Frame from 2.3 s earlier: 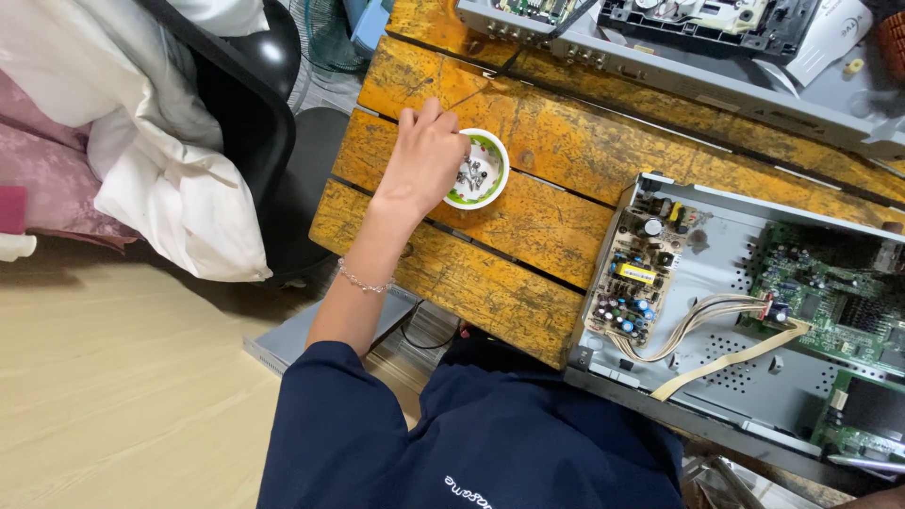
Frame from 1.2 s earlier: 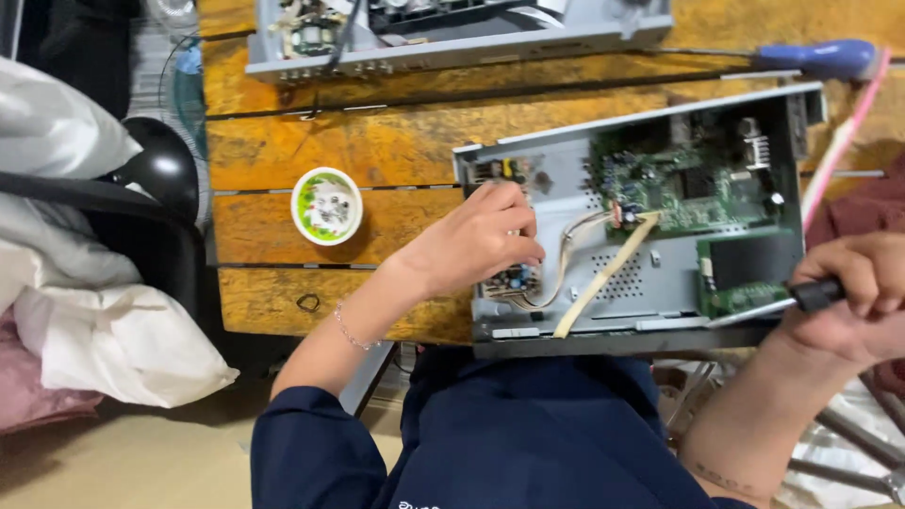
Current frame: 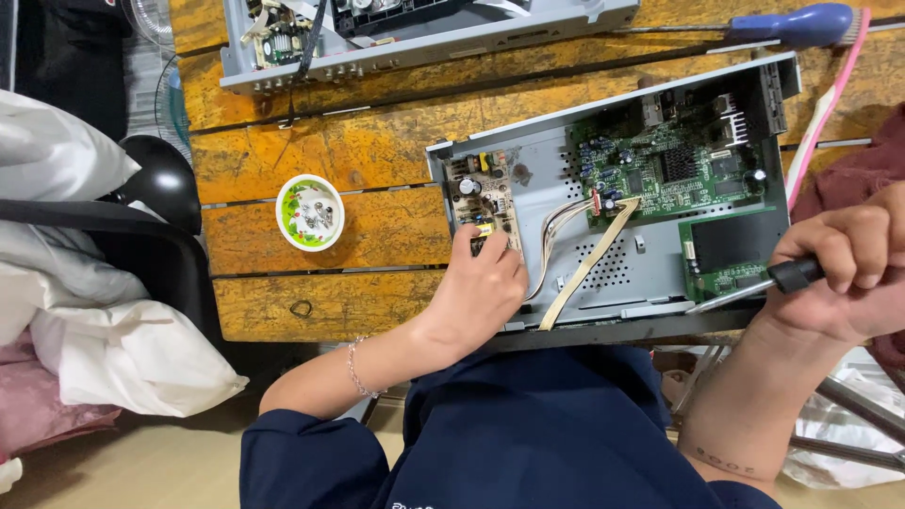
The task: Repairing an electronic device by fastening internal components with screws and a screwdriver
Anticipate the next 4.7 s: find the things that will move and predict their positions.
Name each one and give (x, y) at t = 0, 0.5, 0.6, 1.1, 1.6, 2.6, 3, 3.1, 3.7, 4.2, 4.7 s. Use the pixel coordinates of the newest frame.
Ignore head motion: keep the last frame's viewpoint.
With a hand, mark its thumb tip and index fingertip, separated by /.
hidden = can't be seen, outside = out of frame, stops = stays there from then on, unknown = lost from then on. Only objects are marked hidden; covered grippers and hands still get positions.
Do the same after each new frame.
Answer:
black-handled screwdriver: (781, 279) (779, 277) (779, 276) (779, 278) (778, 276) (518, 268) (509, 269) (509, 267) (504, 272) (496, 270) (488, 268)
left hand: (501, 268)/(506, 281) (497, 267)/(504, 278) (495, 271)/(505, 280) (500, 270)/(508, 281) (483, 279)/(498, 281) (490, 319)/(476, 250) (487, 319)/(481, 259) (485, 317)/(482, 262) (484, 318)/(485, 270) stops
right hand: (900, 231)/(902, 263) outside outside outside outside (557, 287)/(556, 305) (552, 273)/(552, 292) (551, 272)/(552, 291) (526, 292)/(505, 288) (513, 303)/(523, 317) (514, 281)/(472, 251)

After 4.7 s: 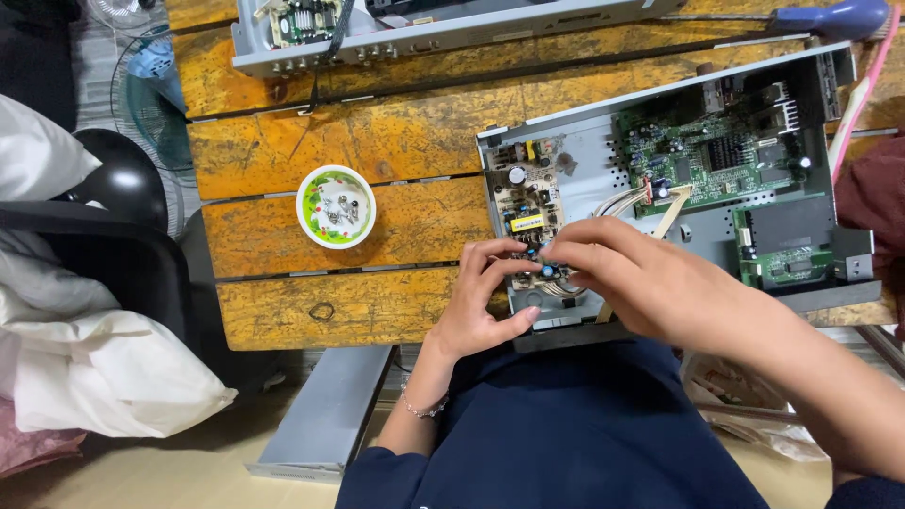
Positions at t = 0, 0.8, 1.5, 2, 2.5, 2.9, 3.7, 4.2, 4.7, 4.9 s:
black-handled screwdriver: (563, 264) hidden hidden hidden hidden (588, 272) (585, 286) (583, 294) (808, 304) (857, 292)
left hand: (538, 310)/(538, 268) (537, 308)/(535, 267) (538, 309)/(535, 269) (537, 309)/(534, 269) (538, 316)/(535, 271) (538, 317)/(538, 270) (540, 319)/(540, 278) (541, 319)/(538, 277) (536, 320)/(531, 287) (532, 314)/(522, 287)
right hand: (588, 278)/(550, 248) (561, 269)/(542, 238) (607, 292)/(534, 238) (598, 288)/(527, 249) (557, 287)/(536, 267) (569, 284)/(538, 265) (567, 291)/(547, 255) (578, 296)/(568, 282) (871, 343)/outside outside

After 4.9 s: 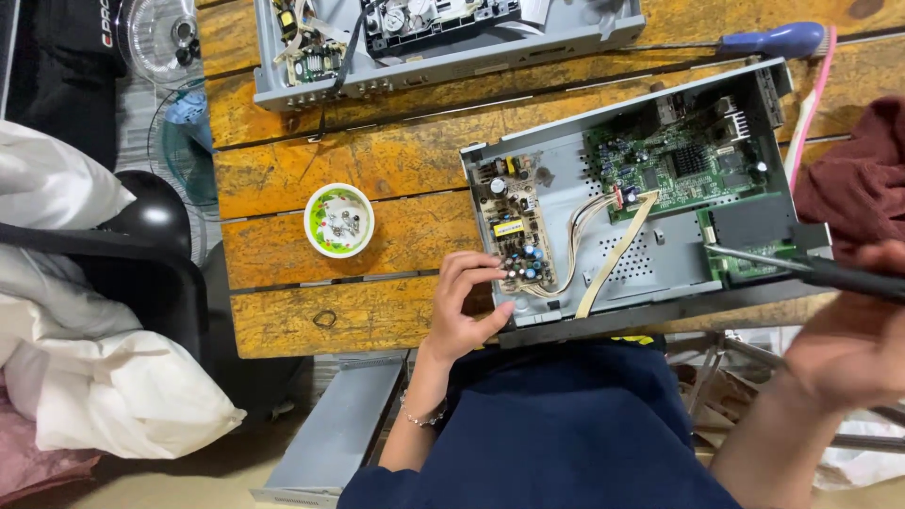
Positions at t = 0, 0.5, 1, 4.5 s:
black-handled screwdriver: (820, 271) (898, 253) (861, 253) (869, 251)
left hand: (514, 300)/(504, 276) (512, 296)/(498, 296) (506, 296)/(493, 289) (387, 217)/(381, 220)
right hand: outside outside outside (882, 246)/(888, 211)

